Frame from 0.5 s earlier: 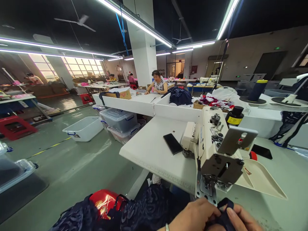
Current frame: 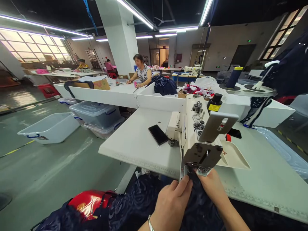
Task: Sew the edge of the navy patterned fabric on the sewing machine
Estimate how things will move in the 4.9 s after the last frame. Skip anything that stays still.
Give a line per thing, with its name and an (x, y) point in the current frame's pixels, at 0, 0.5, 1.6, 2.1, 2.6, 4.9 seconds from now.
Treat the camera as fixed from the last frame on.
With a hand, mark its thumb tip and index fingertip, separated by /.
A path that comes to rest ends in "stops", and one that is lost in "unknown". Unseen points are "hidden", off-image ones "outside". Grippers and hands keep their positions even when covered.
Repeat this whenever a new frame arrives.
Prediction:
navy patterned fabric piece: (198, 204) (200, 203) (178, 206) (186, 207) (195, 208) (157, 209)
left hand: (186, 191)/(191, 183) (188, 190)/(192, 180) (171, 196)/(172, 196) unknown

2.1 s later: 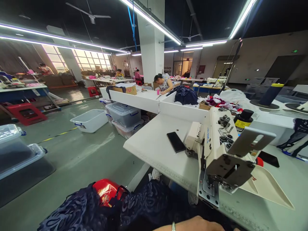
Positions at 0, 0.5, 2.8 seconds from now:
navy patterned fabric piece: (205, 220) (216, 224) (170, 214)

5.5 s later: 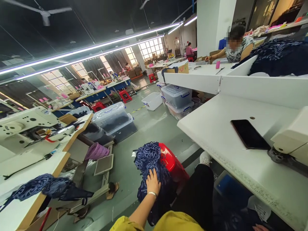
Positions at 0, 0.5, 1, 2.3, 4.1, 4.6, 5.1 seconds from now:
stack of navy patterned fabric pieces: (152, 170) (151, 164) (156, 159) (161, 151) stops
navy patterned fabric piece: hidden hidden hidden outside outside (257, 210) outside
left hand: (158, 180)/(155, 172) (159, 167)/(154, 161) (166, 161)/(161, 155) outside outside (239, 188)/(247, 192) outside

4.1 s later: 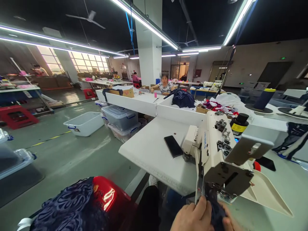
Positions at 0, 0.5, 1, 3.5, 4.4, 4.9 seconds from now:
navy patterned fabric piece: (216, 212) (179, 213) outside (164, 221) (150, 207) (150, 207)
left hand: (214, 218)/(208, 203) (169, 201)/(174, 201) outside (144, 197)/(148, 180) outside outside

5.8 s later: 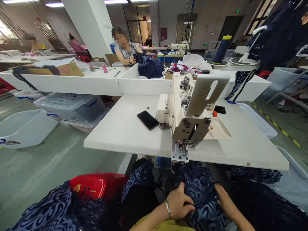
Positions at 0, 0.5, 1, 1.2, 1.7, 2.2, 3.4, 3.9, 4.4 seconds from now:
bundle of navy patterned fabric: (200, 192) (203, 197) (200, 198) (196, 199) (201, 204) (199, 198) (190, 177) hidden hidden
navy patterned fabric piece: hidden hidden hidden hidden hidden hidden (182, 183) (188, 177) (196, 179)
left hand: (194, 212)/(193, 208) (192, 215)/(185, 217) (202, 230)/(193, 230) (183, 205)/(186, 192) (185, 208)/(189, 196) (189, 186)/(186, 170) (186, 187)/(179, 175) (190, 191)/(187, 179) (191, 180)/(192, 173)
right hand: (217, 198)/(210, 184) (222, 195)/(213, 185) (204, 195)/(200, 178) (200, 203)/(193, 187) (208, 222)/(202, 199) (205, 183)/(203, 180) unknown

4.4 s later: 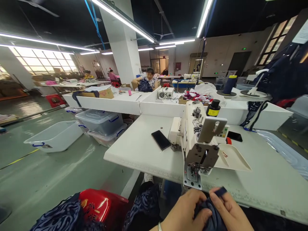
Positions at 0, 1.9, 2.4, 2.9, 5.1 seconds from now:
navy patterned fabric piece: (212, 212) hidden (199, 201) (210, 213) (174, 215)

